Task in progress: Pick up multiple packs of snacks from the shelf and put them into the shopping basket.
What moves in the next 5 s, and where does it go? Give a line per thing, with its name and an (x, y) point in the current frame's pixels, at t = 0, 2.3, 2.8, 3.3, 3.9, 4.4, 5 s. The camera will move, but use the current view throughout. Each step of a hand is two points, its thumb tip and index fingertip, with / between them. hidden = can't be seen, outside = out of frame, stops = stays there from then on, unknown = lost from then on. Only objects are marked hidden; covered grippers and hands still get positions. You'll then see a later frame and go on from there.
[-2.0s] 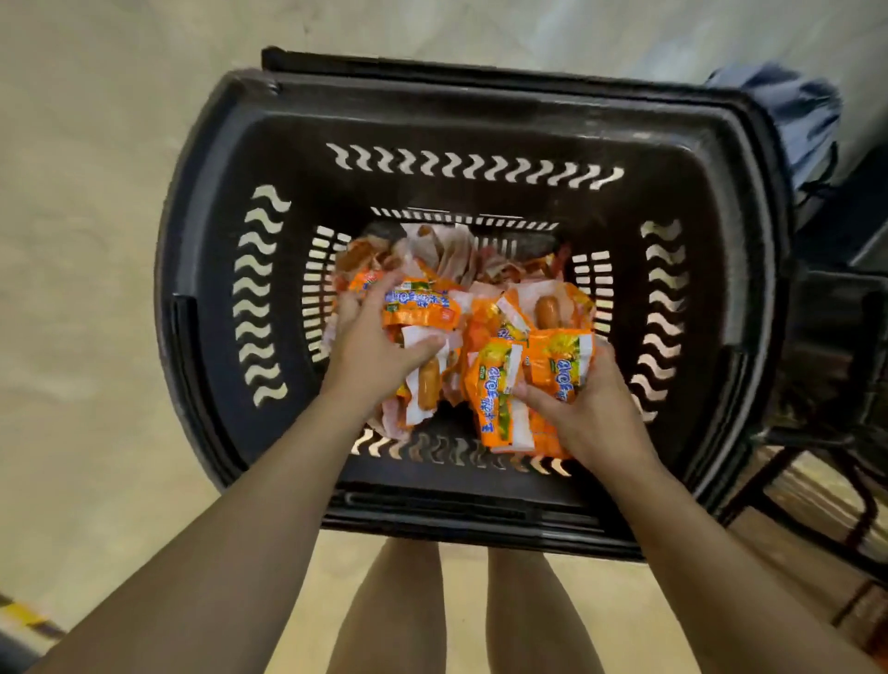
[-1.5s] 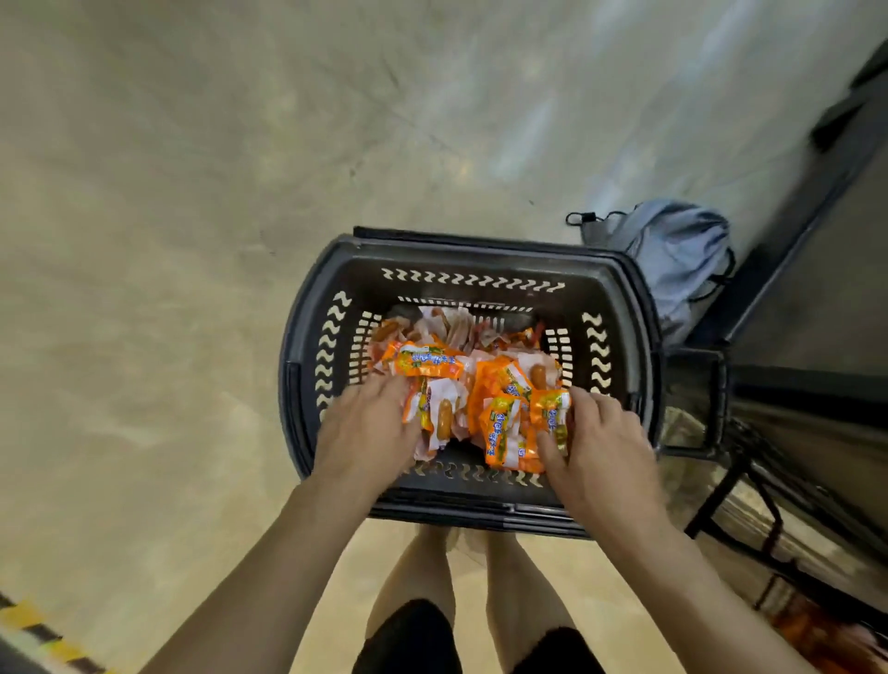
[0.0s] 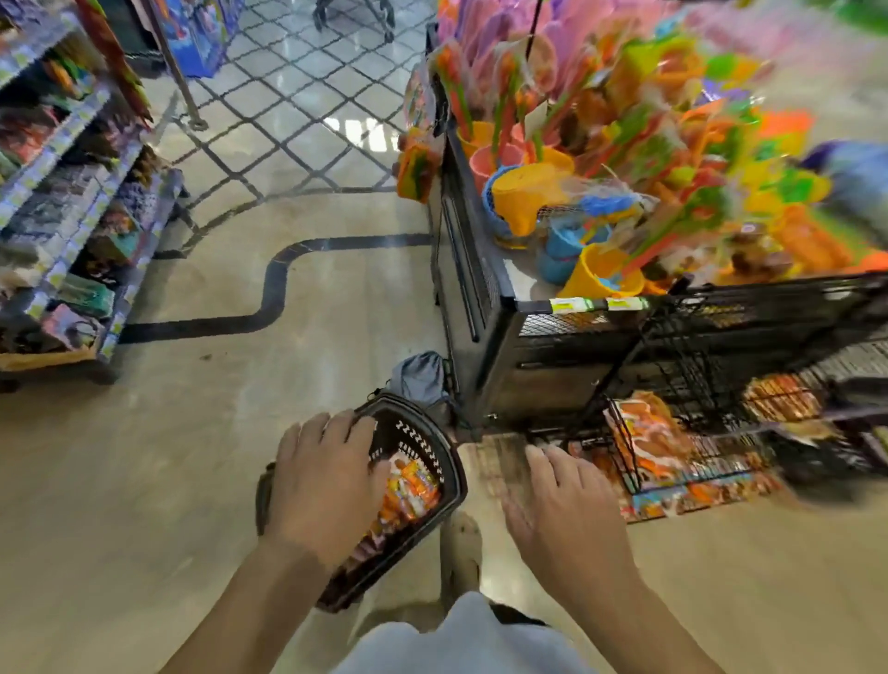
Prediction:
orange and white sausage snack bundle: (649, 434) (649, 434) (649, 434) (651, 433) (740, 453) (869, 535) outside
orange and yellow sausage snack bundle: (781, 397) (781, 397) (781, 397) (783, 405) (802, 447) outside outside
right hand: (507, 513)/(535, 467) (792, 436)/(807, 409) (777, 428)/(794, 403) (803, 432)/(805, 409) (833, 439)/(827, 431) outside outside

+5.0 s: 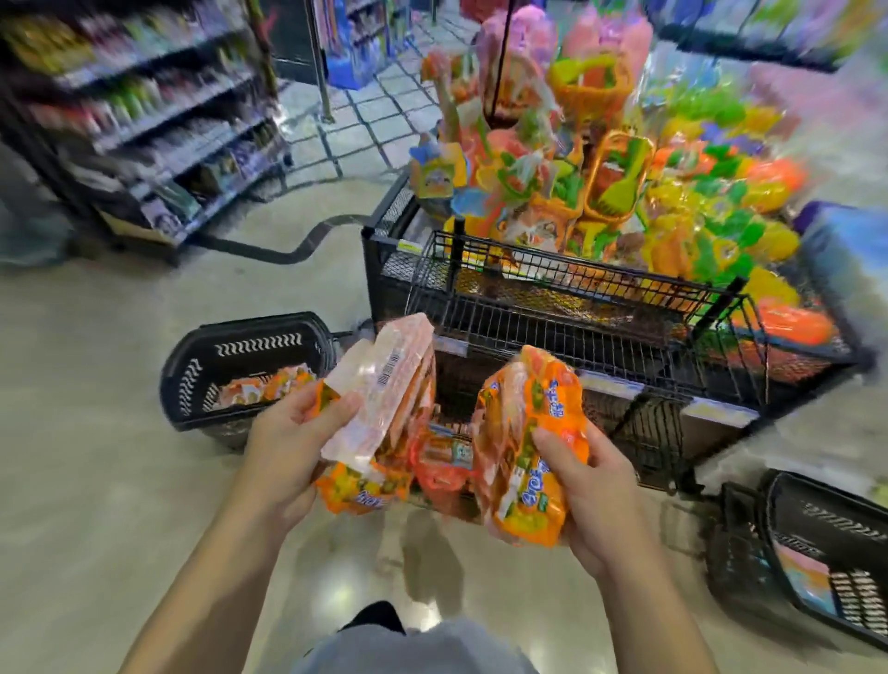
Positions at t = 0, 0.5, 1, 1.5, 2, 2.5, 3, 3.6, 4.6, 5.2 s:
orange and white sausage snack bundle: (377, 414) (89, 438) (10, 367) (31, 290) (153, 304) (235, 370) (247, 388) (233, 368) stops
orange and yellow sausage snack bundle: (529, 445) (269, 433) (178, 329) (171, 247) (227, 285) (276, 364) (284, 371) (275, 361) stops
left hand: (360, 403)/(361, 381) (35, 437)/(51, 416) outside outside/(3, 277) (141, 295)/(140, 292) (234, 361)/(232, 361) (261, 401)/(252, 384) (166, 316)/(163, 306) (97, 224)/(109, 207) (165, 348)/(199, 321)
right hand: (537, 437)/(540, 414) (269, 422)/(294, 398) (181, 317)/(192, 308) (171, 239)/(179, 235) (229, 282)/(238, 275) (278, 364)/(287, 355) (271, 392)/(295, 372) (220, 308)/(241, 298) (152, 243)/(192, 227) (148, 455)/(208, 476)

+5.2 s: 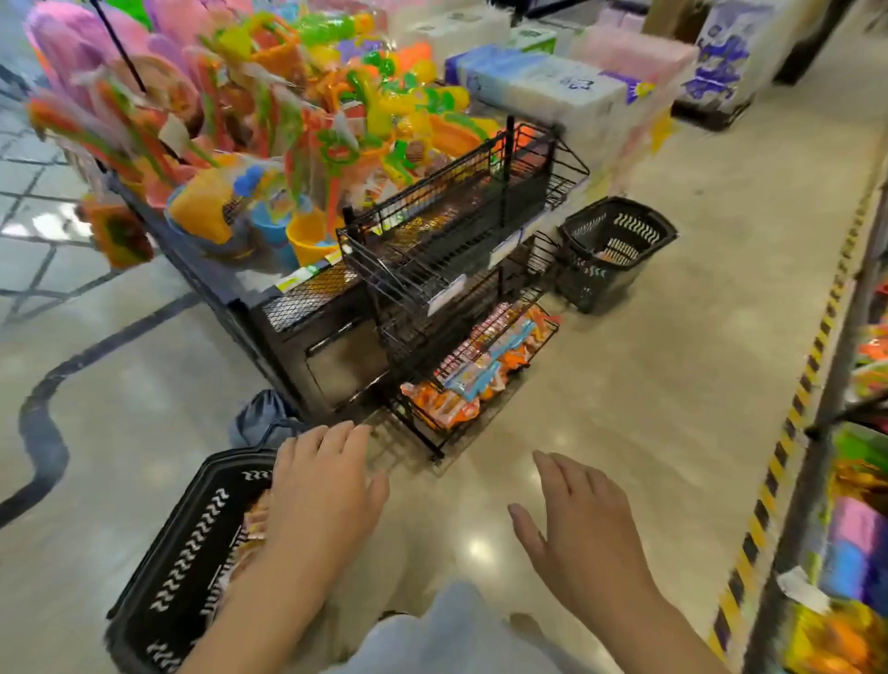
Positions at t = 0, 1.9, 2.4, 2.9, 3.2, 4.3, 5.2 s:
pink and blue cod sausage pack: (501, 342) (501, 342) (499, 340) (496, 338) (500, 340) (677, 202) (716, 100)
pink and blue cod sausage pack: (520, 324) (520, 324) (516, 322) (528, 321) (537, 324) (768, 198) (807, 86)
left hand: (381, 480)/(360, 440) (540, 345)/(526, 351) unknown
right hand: (519, 506)/(545, 470) (559, 327)/(559, 316) (519, 323)/(524, 320) (531, 322)/(540, 321) (542, 325)/(544, 325) (776, 211)/(776, 206) (813, 99)/(809, 100)

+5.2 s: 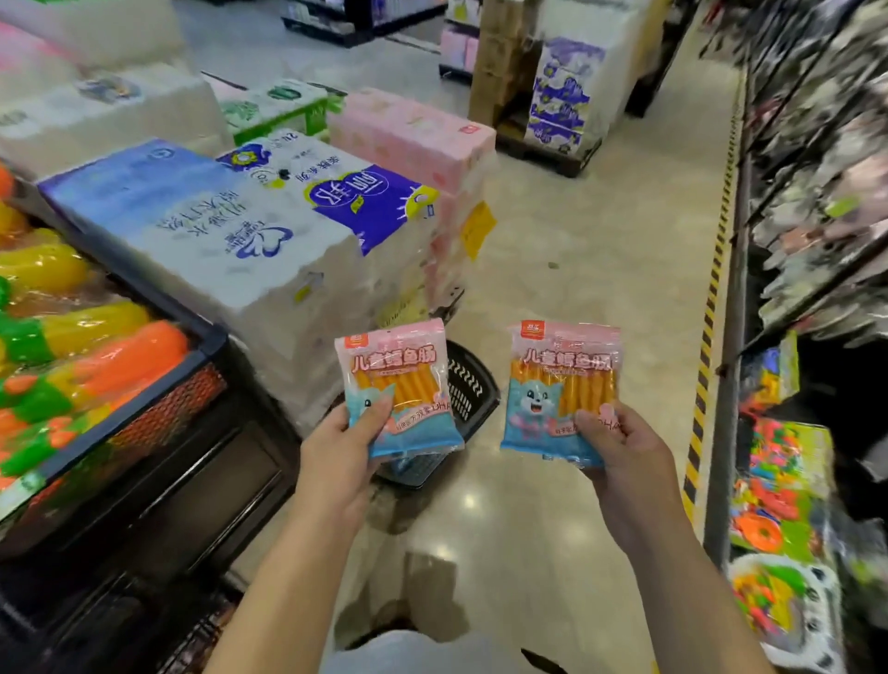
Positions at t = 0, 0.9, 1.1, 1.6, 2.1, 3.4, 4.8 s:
pink and blue cod sausage pack: (400, 391) (408, 314) (403, 346) (397, 410) (395, 431) (408, 434) (408, 434)
pink and blue cod sausage pack: (562, 392) (470, 277) (452, 313) (423, 386) (417, 413) (425, 414) (425, 414)
left hand: (390, 398)/(392, 393) (404, 326)/(401, 330) (401, 358)/(397, 361) (397, 415)/(393, 420) (397, 437)/(394, 439) (437, 348)/(407, 346) outside
right hand: (580, 414)/(576, 404) (482, 285)/(480, 282) (462, 317)/(460, 315) (431, 388)/(428, 386) (424, 416)/(423, 412) (491, 347)/(480, 321) (584, 667)/(527, 624)

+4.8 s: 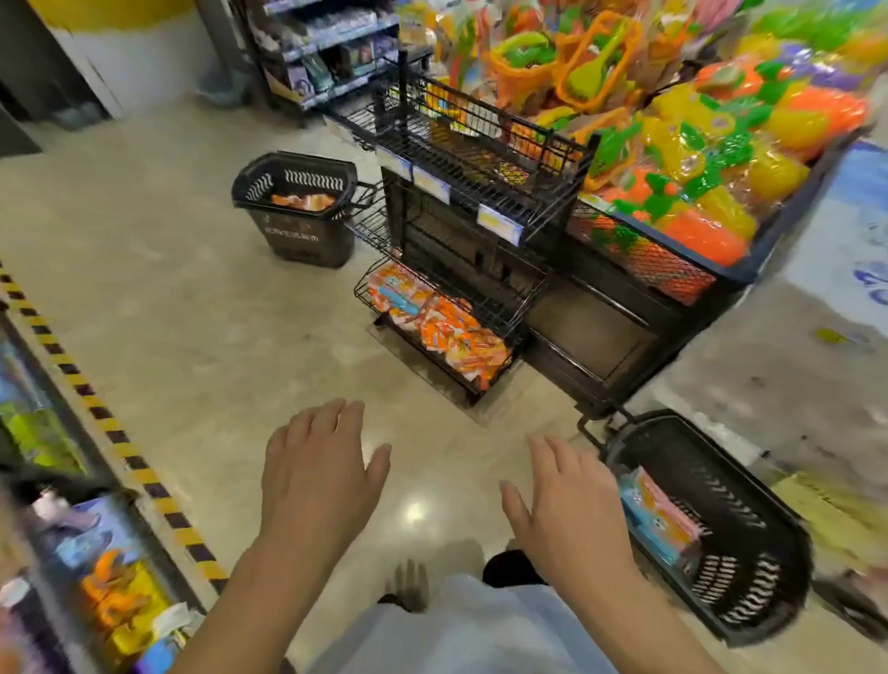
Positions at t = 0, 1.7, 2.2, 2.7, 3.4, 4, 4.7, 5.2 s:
pink and blue cod sausage pack: (394, 290) (394, 290) (393, 287) (392, 284) (337, 281) (275, 166) (471, 214) (699, 341)
pink and blue cod sausage pack: (413, 302) (413, 302) (416, 294) (416, 295) (378, 301) (352, 190) (556, 306) (805, 505)
left hand: (384, 448)/(354, 408) (348, 300)/(347, 289) unknown
right hand: (504, 498)/(535, 460) (379, 306)/(401, 306) (405, 295)/(422, 301) (409, 295)/(422, 299) (377, 302)/(382, 301) (346, 191)/(360, 195) (548, 315)/(575, 318) (802, 524)/(819, 527)

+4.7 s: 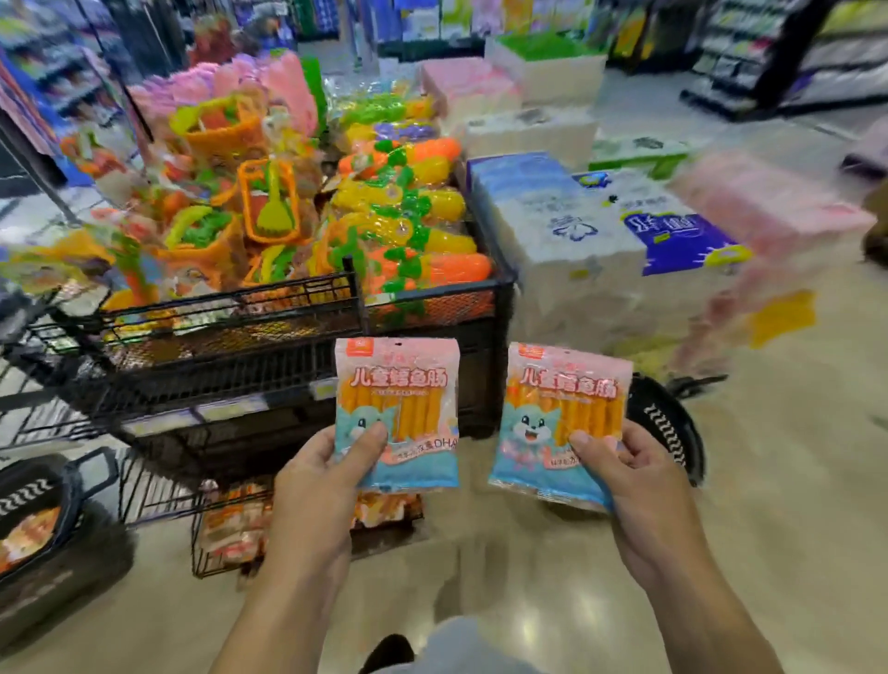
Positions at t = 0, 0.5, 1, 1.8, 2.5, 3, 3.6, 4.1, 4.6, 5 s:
pink and blue cod sausage pack: (398, 414) (635, 348) (647, 292) (599, 395) (576, 444) (577, 444) (581, 452) (581, 452) (581, 452) hidden
pink and blue cod sausage pack: (561, 425) (781, 393) (770, 313) (653, 394) (607, 447) (607, 445) (611, 456) (611, 456) (611, 456) hidden
left hand: (385, 427)/(383, 422) (622, 353)/(615, 354) (634, 296)/(633, 299) (595, 400)/(591, 403) (575, 449)/(570, 449) (575, 447)/(558, 448) (628, 393)/(609, 385) (642, 341)/(617, 323) (683, 405)/(650, 386) (685, 549)/(629, 568)
right hand: (571, 440)/(574, 419) (790, 410)/(789, 402) (779, 325)/(782, 322) (657, 395)/(657, 394) (610, 450)/(610, 447) (615, 448)/(621, 447) (683, 401)/(681, 390) (732, 352)/(726, 325) (717, 334)/(698, 300) (699, 436)/(668, 394)

